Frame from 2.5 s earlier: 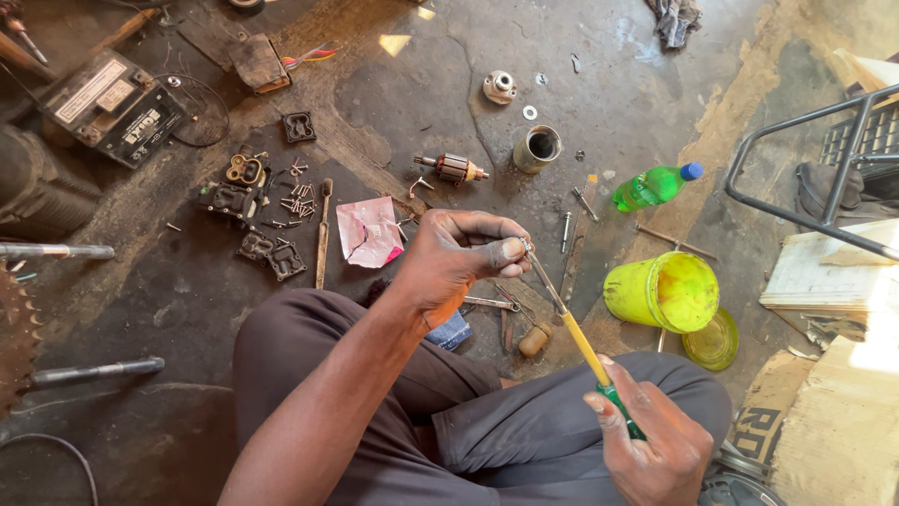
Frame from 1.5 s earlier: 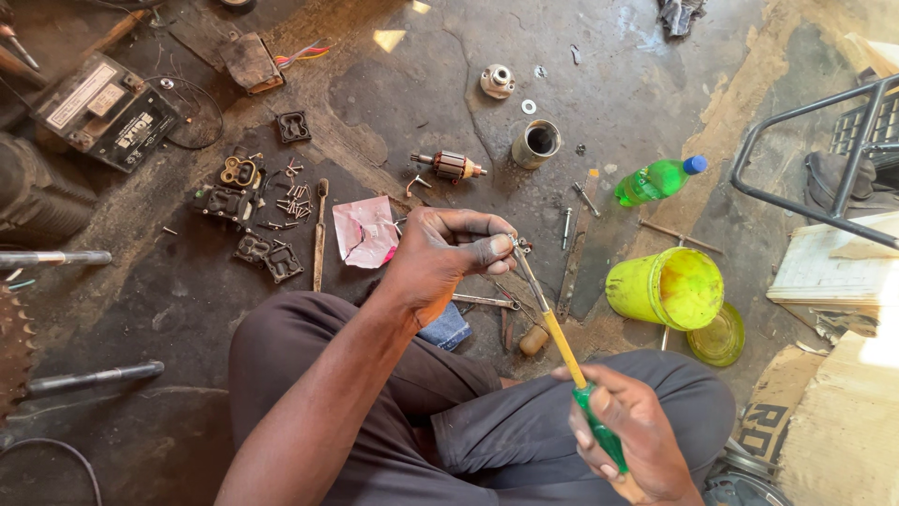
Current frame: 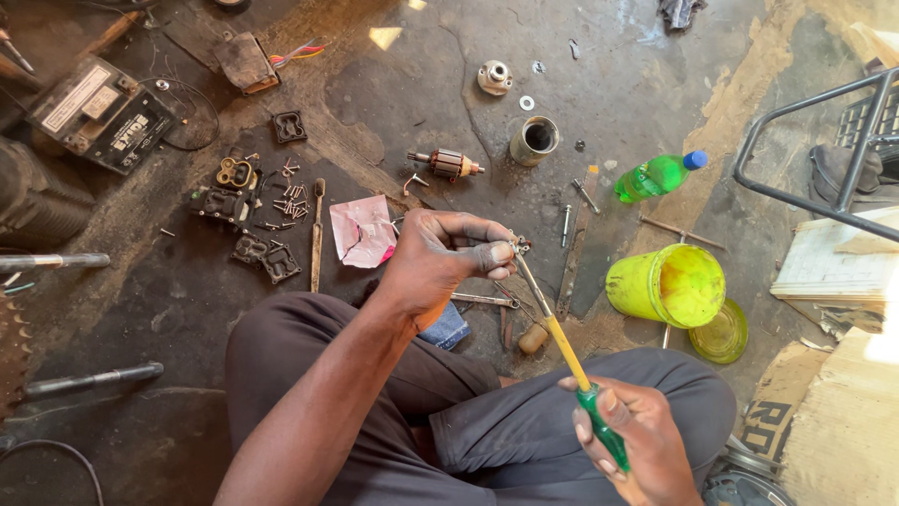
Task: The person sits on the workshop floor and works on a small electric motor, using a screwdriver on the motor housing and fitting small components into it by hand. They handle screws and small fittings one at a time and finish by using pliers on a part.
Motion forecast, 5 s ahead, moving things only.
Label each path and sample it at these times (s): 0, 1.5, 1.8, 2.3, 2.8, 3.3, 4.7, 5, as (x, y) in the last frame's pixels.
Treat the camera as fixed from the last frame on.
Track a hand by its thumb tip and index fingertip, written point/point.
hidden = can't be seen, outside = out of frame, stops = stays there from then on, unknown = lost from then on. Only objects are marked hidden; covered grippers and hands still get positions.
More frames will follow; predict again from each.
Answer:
screwdriver with green handle and yellow shaft: (572, 361) (587, 385) (589, 379) (589, 392) (591, 390) (570, 336) (501, 296) (501, 296)
small motor brush with metal terminal: (517, 245) (542, 298) (536, 284) (539, 290) (545, 288) (509, 226) (463, 208) (451, 187)
left hand: (504, 249)/(509, 239) (532, 300)/(540, 285) (525, 289)/(533, 273) (527, 291)/(535, 278) (529, 288)/(537, 275) (496, 220)/(504, 216) (464, 207)/(462, 200) (449, 190)/(449, 182)
right hand: (608, 392)/(565, 384) (628, 416)/(579, 408) (605, 426)/(598, 394) (634, 433)/(579, 413) (631, 411)/(584, 413) (589, 360)/(577, 349) (502, 235)/(488, 230) (493, 220)/(483, 205)

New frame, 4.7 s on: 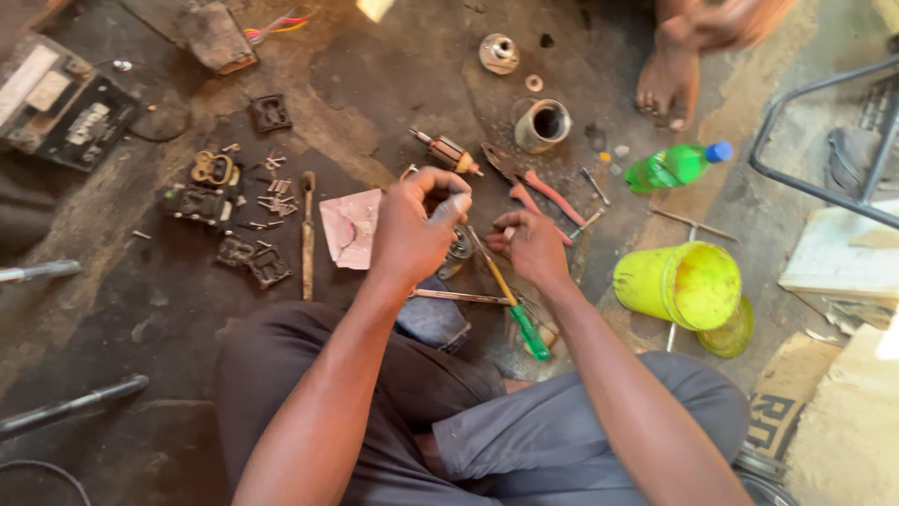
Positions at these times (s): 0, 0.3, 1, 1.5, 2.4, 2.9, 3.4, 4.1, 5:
pliers with pink-red handles: (531, 191) (531, 191) (521, 186) (577, 162) (523, 263) (525, 265) stops
small motor brush with metal terminal: (465, 201) (453, 180) (461, 193) (477, 192) (493, 221) stops
left hand: (467, 200)/(465, 192) (451, 183)/(451, 174) (458, 201)/(456, 190) (476, 200)/(471, 186) (488, 225)/(487, 212) (485, 226)/(490, 210) (485, 225)/(492, 210) (490, 223)/(491, 210) (558, 284)/(528, 255)
right hand: (505, 225)/(489, 219) (495, 208)/(484, 192) (532, 216)/(547, 176) (546, 201)/(561, 181) (531, 335)/(501, 289) (530, 330)/(504, 294) (535, 330)/(509, 297) (532, 320)/(524, 273) (528, 300)/(521, 298)

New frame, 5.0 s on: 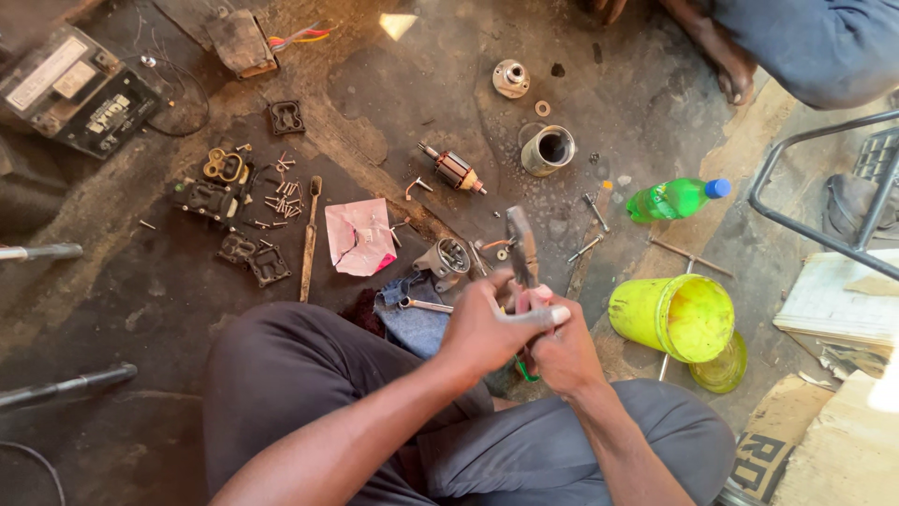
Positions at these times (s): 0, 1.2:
pliers with pink-red handles: (530, 284) (493, 301)
small motor brush with metal terminal: (493, 245) (460, 274)
left hand: (555, 308)/(527, 276) (526, 314)/(519, 315)
right hand: (524, 321)/(517, 319) (485, 374)/(480, 357)

